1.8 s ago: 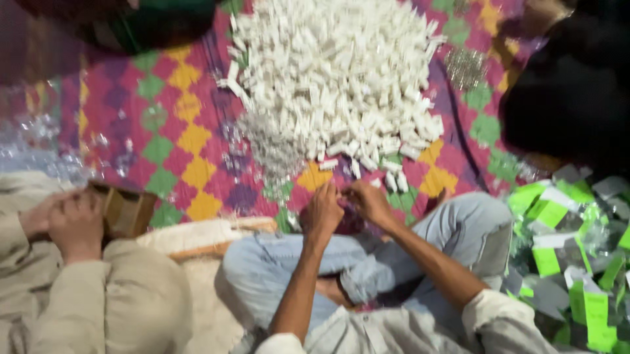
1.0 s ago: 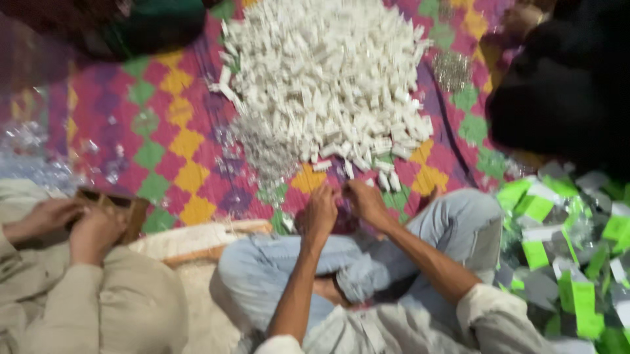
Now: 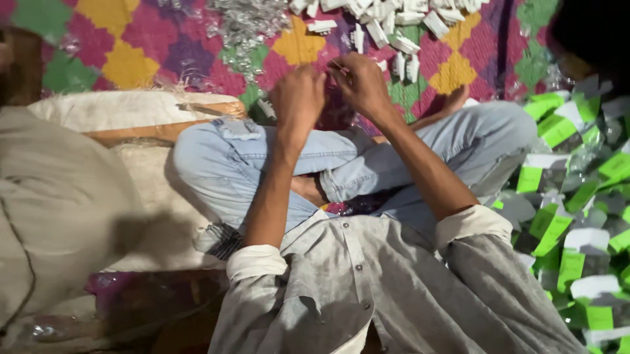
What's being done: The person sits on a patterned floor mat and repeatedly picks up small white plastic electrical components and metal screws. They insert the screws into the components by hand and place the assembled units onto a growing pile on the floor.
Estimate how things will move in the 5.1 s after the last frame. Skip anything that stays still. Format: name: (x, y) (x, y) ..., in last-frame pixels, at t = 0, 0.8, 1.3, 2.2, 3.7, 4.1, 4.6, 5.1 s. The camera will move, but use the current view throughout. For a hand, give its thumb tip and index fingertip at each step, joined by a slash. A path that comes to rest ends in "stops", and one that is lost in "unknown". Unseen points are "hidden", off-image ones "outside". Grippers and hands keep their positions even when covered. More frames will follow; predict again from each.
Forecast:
small yellow-handled screwdriver: (340, 71) (307, 9) (385, 70) (372, 71) hidden hidden (375, 62) (370, 73)
small clear plastic component: (326, 71) (342, 69) (354, 68) (341, 70) (339, 65) (341, 70) (322, 64) (335, 64)
left hand: (320, 75)/(315, 77) (318, 78)/(315, 75) (347, 70)/(347, 65) (345, 67)/(339, 63) (340, 69)/(338, 61) (333, 71)/(337, 65) (316, 63)/(315, 56) (332, 69)/(328, 63)
right hand: (333, 71)/(334, 63) (291, 9)/(295, 7) (360, 70)/(363, 59) (348, 73)/(348, 71) (348, 77)/(353, 70) (344, 76)/(350, 75) (359, 60)/(361, 43) (342, 74)/(344, 66)

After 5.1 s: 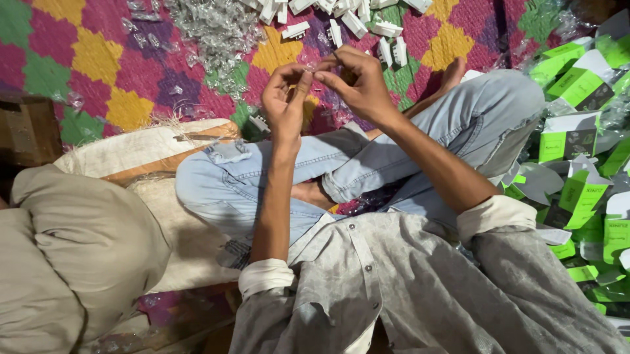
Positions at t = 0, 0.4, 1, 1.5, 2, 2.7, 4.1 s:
small yellow-handled screwdriver: (346, 71) (339, 83) (318, 102) (318, 102) (337, 77) (338, 76) (320, 85)
small clear plastic component: (310, 69) (312, 81) (300, 90) (302, 92) (309, 77) (312, 85) (314, 86)
left hand: (308, 74)/(304, 69) (308, 75)/(305, 75) (293, 77)/(297, 73) (293, 79)/(298, 76) (306, 74)/(303, 69) (311, 81)/(307, 85) (317, 86)/(315, 81)
right hand: (318, 78)/(319, 68) (316, 85)/(319, 78) (306, 96)/(314, 92) (308, 98)/(313, 96) (317, 78)/(323, 81) (320, 86)/(321, 82) (331, 86)/(328, 80)

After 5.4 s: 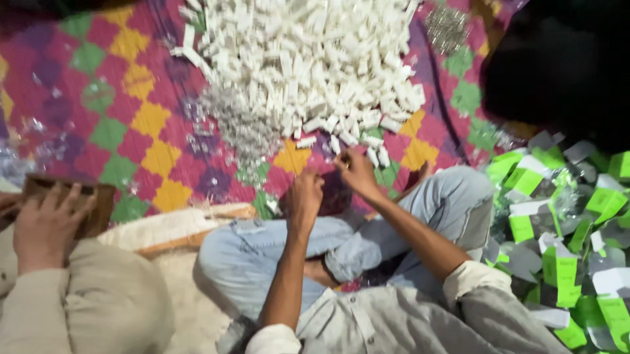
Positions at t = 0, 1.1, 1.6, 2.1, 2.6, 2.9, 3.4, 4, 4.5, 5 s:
small yellow-handled screwdriver: (345, 162) (348, 159) (344, 159) (342, 158) (343, 159) (334, 158) (334, 171) (326, 173) hidden hidden
small clear plastic component: hidden hidden hidden hidden hidden (285, 154) (316, 176) stops
left hand: (320, 179)/(317, 176) (229, 171)/(224, 166) (252, 146)/(248, 138) (236, 143)/(240, 141) (242, 143)/(241, 143) (285, 162)/(284, 160) (313, 177)/(311, 177) (306, 173)/(306, 169) (307, 172)/(305, 168) (312, 175)/(310, 171)
right hand: (334, 160)/(338, 159) (335, 158)/(334, 165) (333, 161)/(333, 166) (331, 157)/(332, 161) (332, 158)/(332, 161) (322, 162)/(321, 156) (324, 178)/(323, 179) (327, 166)/(321, 172) (319, 178)/(317, 164) (320, 179)/(321, 176)

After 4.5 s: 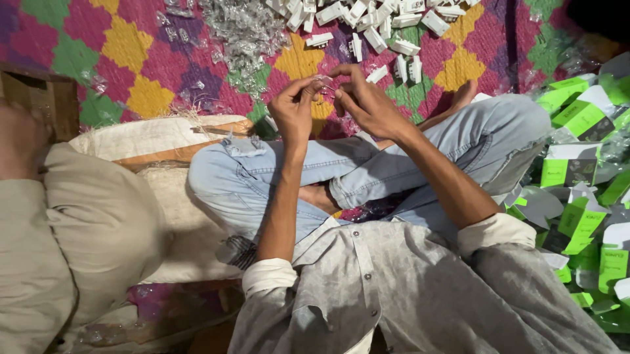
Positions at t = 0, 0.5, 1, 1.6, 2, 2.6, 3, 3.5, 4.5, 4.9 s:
small yellow-handled screwdriver: hidden hidden hidden (360, 73) (356, 82) (350, 94) (341, 100) (355, 82) (355, 81) (353, 76)
small clear plastic component: (326, 82) (328, 87) (331, 87) (303, 80) (327, 88) (317, 94) (287, 76) (306, 77) (329, 82) (332, 76)
left hand: (319, 81)/(316, 75) (325, 85)/(323, 80) (318, 89)/(324, 83) (301, 81)/(297, 75) (324, 89)/(324, 86) (309, 87)/(309, 83) (281, 77)/(281, 72) (305, 80)/(306, 72) (326, 79)/(325, 80) (328, 77)/(326, 78)
right hand: (335, 92)/(334, 72) (335, 94)/(337, 88) (333, 90)/(338, 83) (346, 73)/(343, 63) (336, 85)/(338, 86) (335, 93)/(331, 95) (323, 102)/(326, 100) (327, 91)/(327, 76) (334, 82)/(336, 81) (336, 78)/(333, 79)

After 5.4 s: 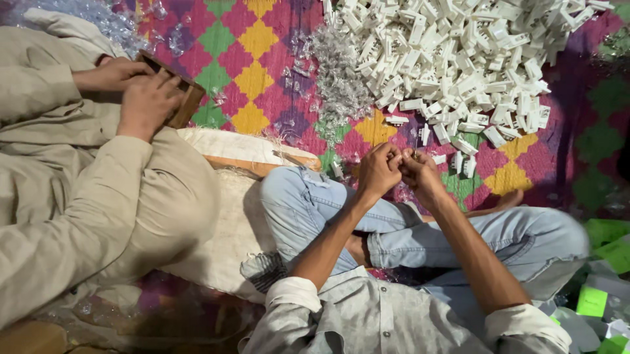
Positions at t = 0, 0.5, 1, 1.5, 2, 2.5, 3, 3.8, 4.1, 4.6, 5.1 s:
small yellow-handled screwdriver: (415, 156) (415, 159) (416, 157) (416, 153) (416, 149) hidden hidden (416, 157) (412, 161) (412, 166) (394, 169)
small clear plastic component: (402, 155) (400, 158) (399, 154) (403, 143) (401, 144) (396, 161) (392, 159) (394, 159) (393, 159) (375, 146) (373, 147)
left hand: (397, 156)/(395, 155) (397, 156)/(393, 155) (397, 152)/(393, 151) (402, 140)/(400, 140) (406, 146)/(402, 141) (396, 160)/(400, 163) (387, 159)/(391, 162) (392, 158)/(390, 156) (394, 156)/(391, 158) (379, 147)/(378, 148) (375, 145)/(375, 145)
right hand: (405, 153)/(402, 157) (404, 157)/(403, 160) (405, 156)/(405, 158) (411, 143)/(406, 146) (403, 149)/(405, 152) (399, 164)/(405, 166) (395, 163)/(402, 168) (403, 157)/(400, 163) (402, 157)/(404, 163) (403, 162)/(410, 169) (402, 165)/(397, 167)

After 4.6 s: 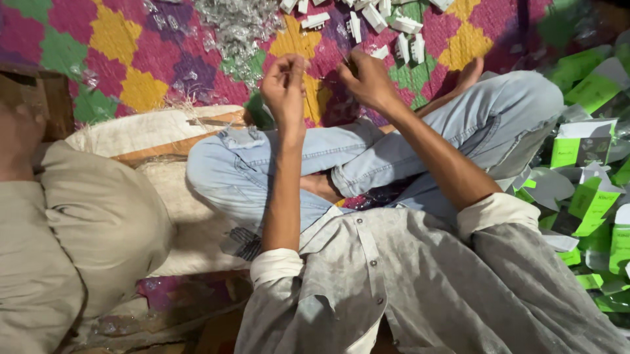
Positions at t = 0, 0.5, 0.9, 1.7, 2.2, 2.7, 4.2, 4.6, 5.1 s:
small yellow-handled screwdriver: (350, 67) (331, 79) (361, 56) (369, 37) (368, 47) (359, 60) hidden hidden hidden
small clear plastic component: (296, 61) (295, 62) (281, 57) hidden hidden hidden hidden hidden hidden
small clear plastic component: hidden hidden hidden hidden (279, 38) (327, 64) (321, 58) (324, 58) (327, 57)
left hand: (302, 60)/(302, 61) (296, 59)/(297, 60) (278, 58)/(278, 56) (235, 30)/(239, 13) (282, 39)/(285, 40) (324, 65)/(324, 65) (318, 57)/(314, 55) (323, 61)/(318, 56) (318, 65)/(324, 57)
right hand: (339, 66)/(349, 72) (339, 70)/(334, 74) (355, 54)/(350, 50) (362, 37)/(354, 39) (349, 49)/(347, 44) (334, 68)/(334, 65) (336, 69)/(329, 55) (338, 68)/(335, 62) (347, 56)/(345, 50)

